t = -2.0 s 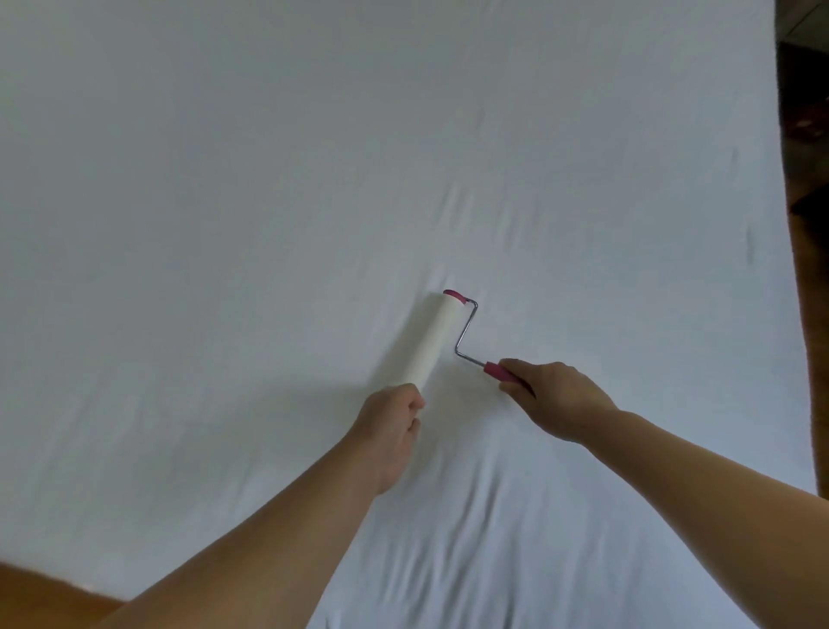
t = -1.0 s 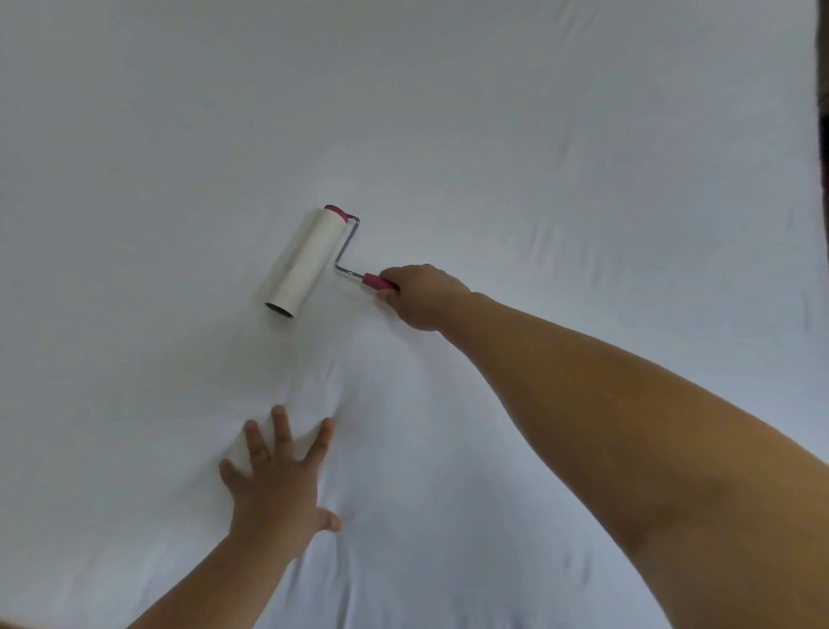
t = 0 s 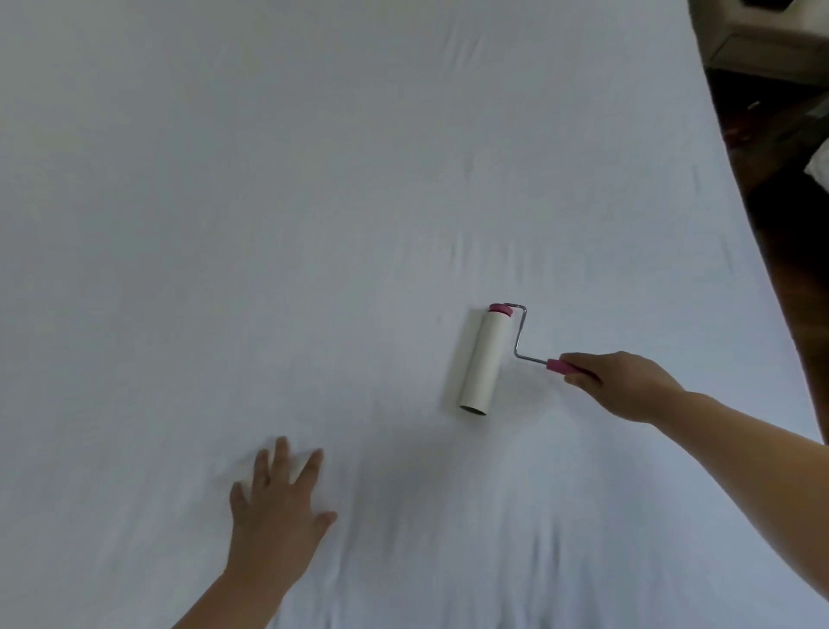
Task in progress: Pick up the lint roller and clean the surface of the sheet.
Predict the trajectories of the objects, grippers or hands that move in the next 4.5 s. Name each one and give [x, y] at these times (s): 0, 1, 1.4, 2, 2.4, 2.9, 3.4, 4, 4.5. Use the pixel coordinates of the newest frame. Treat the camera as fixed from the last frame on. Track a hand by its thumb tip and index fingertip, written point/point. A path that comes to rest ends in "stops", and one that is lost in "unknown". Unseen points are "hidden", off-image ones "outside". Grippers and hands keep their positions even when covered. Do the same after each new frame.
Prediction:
white lint roller with pink handle: [487, 361] [196, 261] [163, 265] [193, 399] outside outside [58, 542] [85, 591] outside
left hand: [339, 501]/[320, 441] [176, 507]/[158, 454] [107, 538]/[89, 480] [88, 597]/[62, 542] outside outside outside outside outside
right hand: [568, 371]/[559, 362] [258, 266]/[274, 270] [234, 274]/[251, 286] [259, 384]/[267, 384] [22, 387]/[52, 393] outside [133, 547]/[159, 532] [153, 609]/[171, 587] outside

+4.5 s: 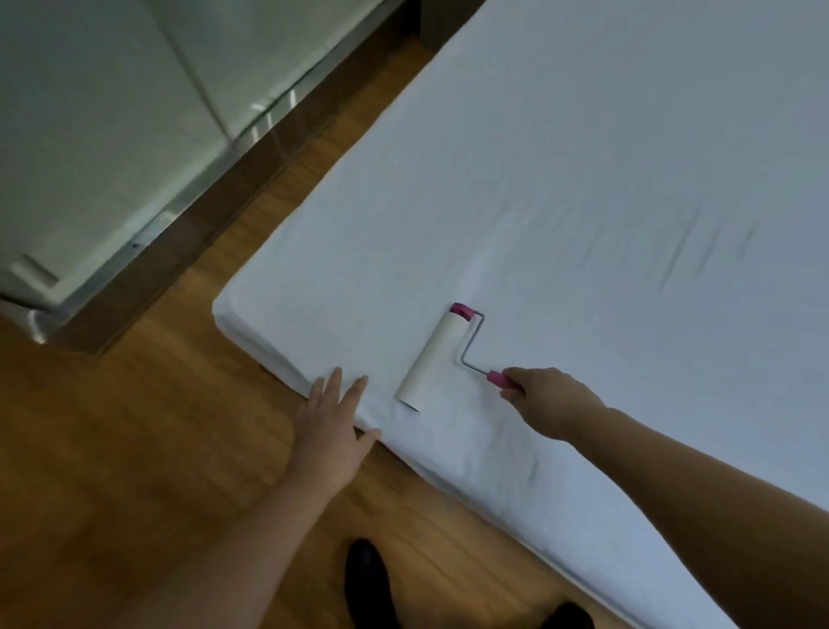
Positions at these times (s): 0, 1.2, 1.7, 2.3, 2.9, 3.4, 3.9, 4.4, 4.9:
white lint roller with pink handle: [434, 359] [293, 185] [326, 237] [375, 142] [398, 54] [432, 84] [436, 162] [490, 98] [545, 8]
left hand: [380, 423]/[361, 371] [223, 225]/[233, 189] [248, 203]/[268, 181] [298, 130]/[323, 122] [379, 57]/[396, 52] [411, 86]/[426, 87] [404, 101]/[413, 114] [417, 81]/[436, 81] [435, 47]/[455, 53]
right hand: [503, 384]/[504, 389] [303, 246]/[299, 260] [273, 289]/[289, 290] [337, 171]/[338, 183] [357, 78]/[352, 86] [388, 106]/[397, 112] [402, 182]/[414, 194] [471, 119]/[460, 139] [534, 41]/[521, 59]

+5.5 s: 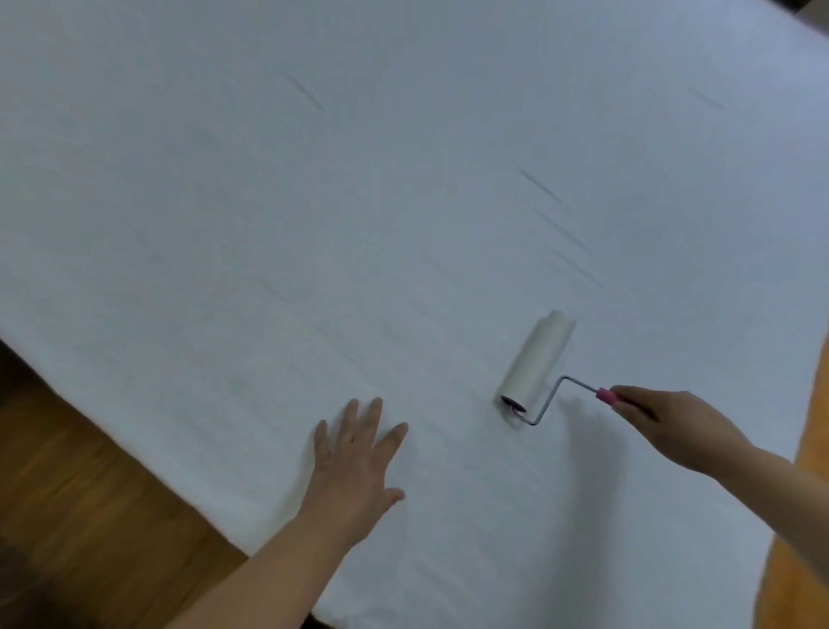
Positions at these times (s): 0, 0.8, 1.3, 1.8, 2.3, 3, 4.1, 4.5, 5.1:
white lint roller with pink handle: [536, 362] [305, 215] [488, 249] [476, 207] [339, 103] [445, 272] [168, 189] [297, 405] [115, 303]
left hand: [403, 480]/[401, 412] [405, 464]/[411, 390] [434, 366]/[410, 285] [438, 374]/[412, 296] [436, 390]/[414, 318] [306, 314]/[284, 287] [166, 349]/[149, 308] [130, 403]/[101, 371] [47, 379]/[23, 350]
right hand: [612, 397]/[611, 403] [356, 235]/[371, 256] [549, 283]/[544, 291] [529, 229]/[528, 244] [384, 123]/[392, 145] [514, 301]/[505, 301] [231, 224]/[257, 253] [349, 473]/[350, 457] [163, 333]/[180, 351]

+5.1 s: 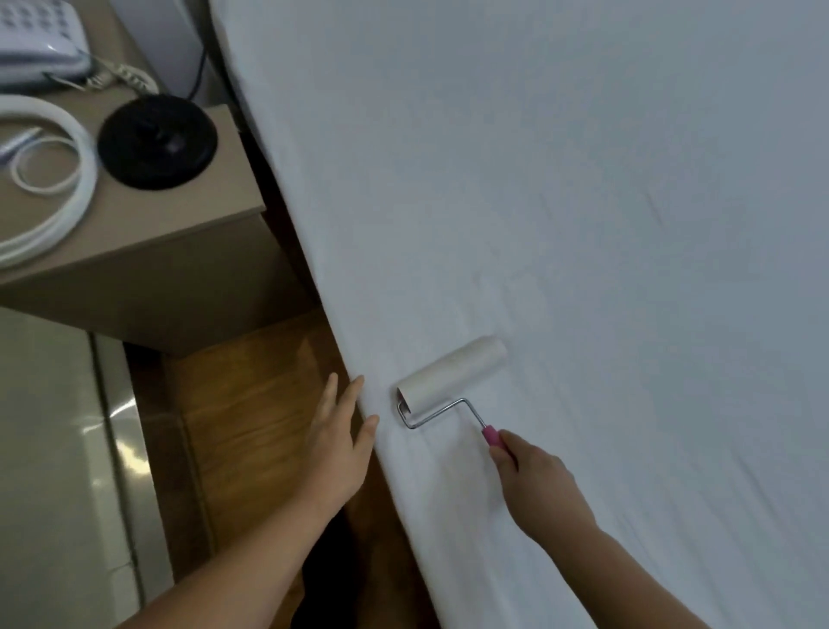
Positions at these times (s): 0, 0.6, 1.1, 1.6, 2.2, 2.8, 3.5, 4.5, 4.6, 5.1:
white lint roller with pink handle: [451, 375] [350, 201] [281, 68] outside outside [401, 185] [571, 273] outside outside outside
left hand: [372, 416]/[359, 376] [309, 275]/[292, 237] [287, 156]/[292, 142] [302, 140]/[289, 86] [296, 139]/[288, 85] [318, 184]/[320, 176] [435, 196]/[437, 169] [375, 56]/[359, 29] stops
right hand: [494, 435]/[488, 449] [383, 241]/[385, 274] [309, 110]/[308, 136] outside/[266, 11] [296, 30]/[304, 56] [442, 218]/[441, 237] [612, 323]/[603, 332] outside/[418, 15] outside outside/[421, 7]

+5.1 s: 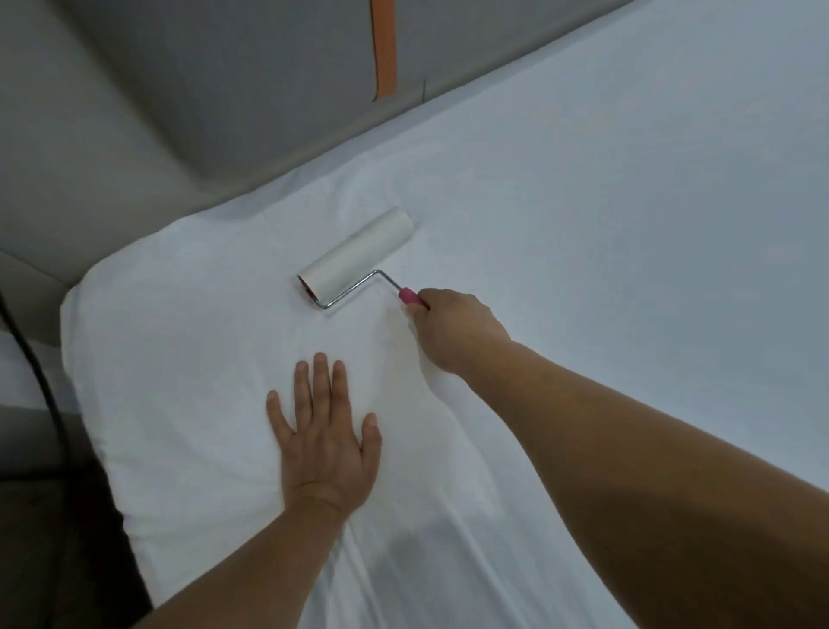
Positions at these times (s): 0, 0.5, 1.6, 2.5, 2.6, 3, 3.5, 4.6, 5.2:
white lint roller with pink handle: [356, 255] [604, 498] outside outside outside [795, 439] [583, 240] [486, 154] [761, 395]
left hand: [364, 415]/[333, 369] [406, 452]/[365, 404] outside [774, 628]/[737, 536] [725, 561]/[691, 480] [583, 392]/[569, 342] [561, 390]/[565, 343] [555, 391]/[562, 343] [579, 388]/[559, 350]
right hand: [415, 297]/[426, 324] [707, 573]/[690, 581] unknown

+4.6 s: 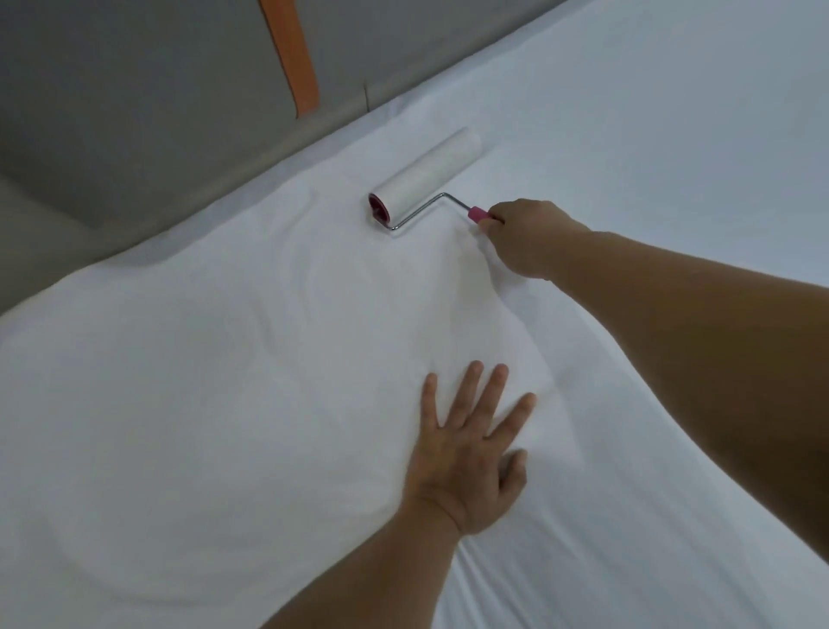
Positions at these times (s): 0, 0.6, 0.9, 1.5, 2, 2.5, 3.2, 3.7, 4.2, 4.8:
white lint roller with pink handle: [426, 176] [750, 464] outside outside outside [775, 211] [672, 139] outside outside outside
left hand: [515, 454]/[522, 395] [536, 462]/[518, 406] [771, 568]/[722, 477] outside outside outside outside outside outside outside
right hand: [483, 211]/[496, 235] outside outside outside outside outside [738, 170]/[718, 177] outside outside outside

